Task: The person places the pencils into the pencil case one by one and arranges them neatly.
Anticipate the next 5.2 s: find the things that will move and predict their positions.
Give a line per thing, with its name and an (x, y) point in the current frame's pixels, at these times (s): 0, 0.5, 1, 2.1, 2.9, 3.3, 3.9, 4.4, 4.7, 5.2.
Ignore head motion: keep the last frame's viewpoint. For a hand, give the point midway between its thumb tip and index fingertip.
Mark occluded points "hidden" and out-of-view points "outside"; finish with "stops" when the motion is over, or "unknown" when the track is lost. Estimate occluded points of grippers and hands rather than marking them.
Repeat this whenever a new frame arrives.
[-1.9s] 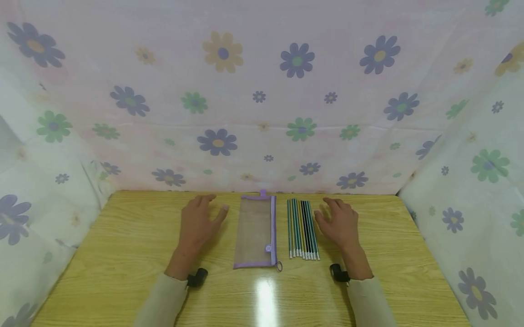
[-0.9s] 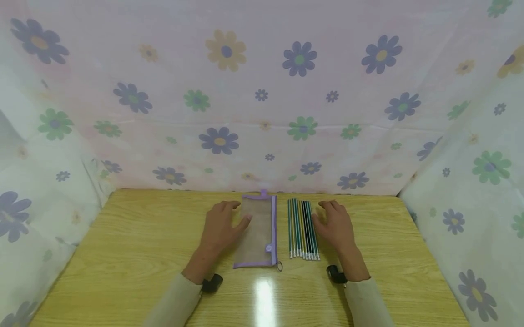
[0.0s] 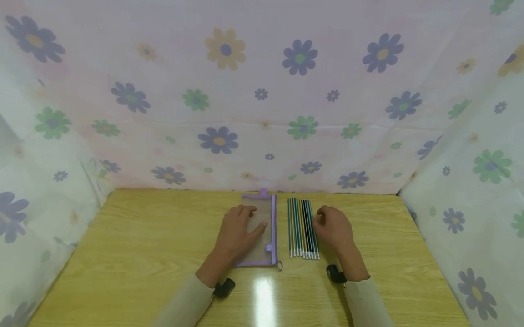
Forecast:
green striped pencil: (314, 230) (314, 230) (314, 230) (314, 230) (315, 229) (316, 229) (312, 227) (304, 229) (298, 227) (289, 225)
left hand: (256, 217) (266, 218) (271, 212) (267, 219) stops
right hand: (310, 217) (311, 223) (311, 228) (313, 229) (311, 231) (310, 230) (308, 228) (299, 228) (294, 225) (285, 223)

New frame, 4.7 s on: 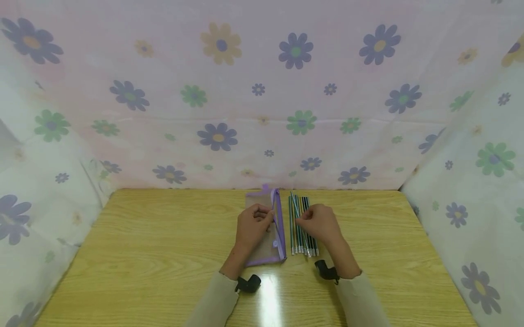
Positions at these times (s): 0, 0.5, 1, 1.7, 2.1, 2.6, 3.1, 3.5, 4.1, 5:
green striped pencil: (299, 223) (290, 222) (284, 221) (279, 224) (277, 224) hidden hidden hidden hidden hidden
right hand: (295, 222) (286, 220) (279, 219) (275, 220) (274, 220) (281, 217) (298, 213) (305, 214) (307, 219) (308, 220)

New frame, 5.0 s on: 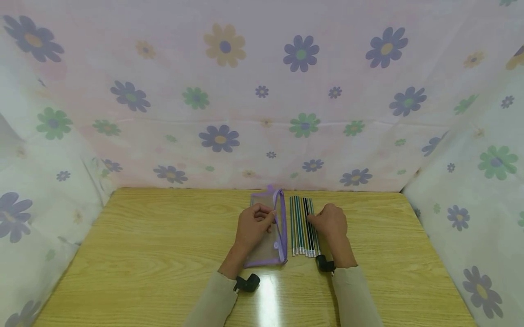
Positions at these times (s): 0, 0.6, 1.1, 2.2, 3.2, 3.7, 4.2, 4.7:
green striped pencil: (315, 227) (316, 227) (315, 222) (298, 221) (289, 222) (285, 224) (280, 226) hidden
right hand: (309, 221) (309, 222) (308, 220) (293, 216) (284, 217) (281, 217) (280, 217) (284, 215)

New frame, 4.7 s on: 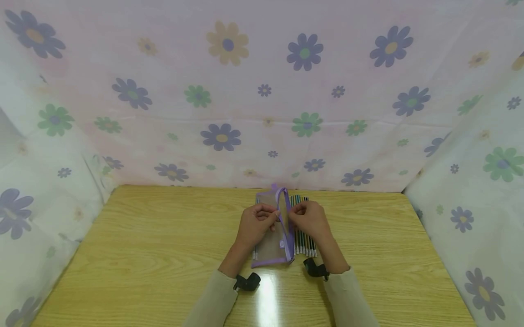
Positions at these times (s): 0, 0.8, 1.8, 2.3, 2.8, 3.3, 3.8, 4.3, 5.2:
black striped pencil: (312, 227) (312, 227) (312, 227) (313, 227) (314, 225) (310, 221) (301, 221) (294, 223) (284, 225)
right hand: (285, 215) (302, 214) (307, 222) (307, 223) (306, 222) (305, 220) (297, 219) (289, 220) (279, 218)

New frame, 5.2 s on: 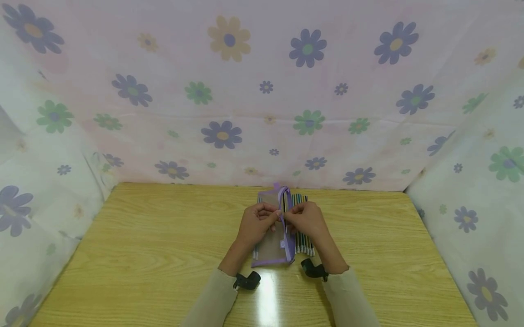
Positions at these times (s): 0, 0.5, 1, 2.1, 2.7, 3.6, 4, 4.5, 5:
black striped pencil: (285, 224) (272, 227) hidden hidden hidden hidden hidden hidden hidden
right hand: (281, 217) (280, 217) (287, 214) (303, 213) (305, 218) (308, 220) (308, 220) (308, 220) (304, 218)

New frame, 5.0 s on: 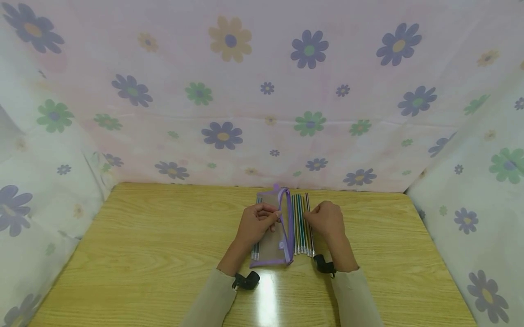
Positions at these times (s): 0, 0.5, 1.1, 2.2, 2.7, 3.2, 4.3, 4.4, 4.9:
black striped pencil: (310, 223) (302, 222) (294, 224) (286, 225) hidden hidden hidden hidden hidden
right hand: (305, 219) (298, 216) (287, 218) (280, 217) (280, 217) (286, 214) (304, 214) (303, 216) (303, 219)

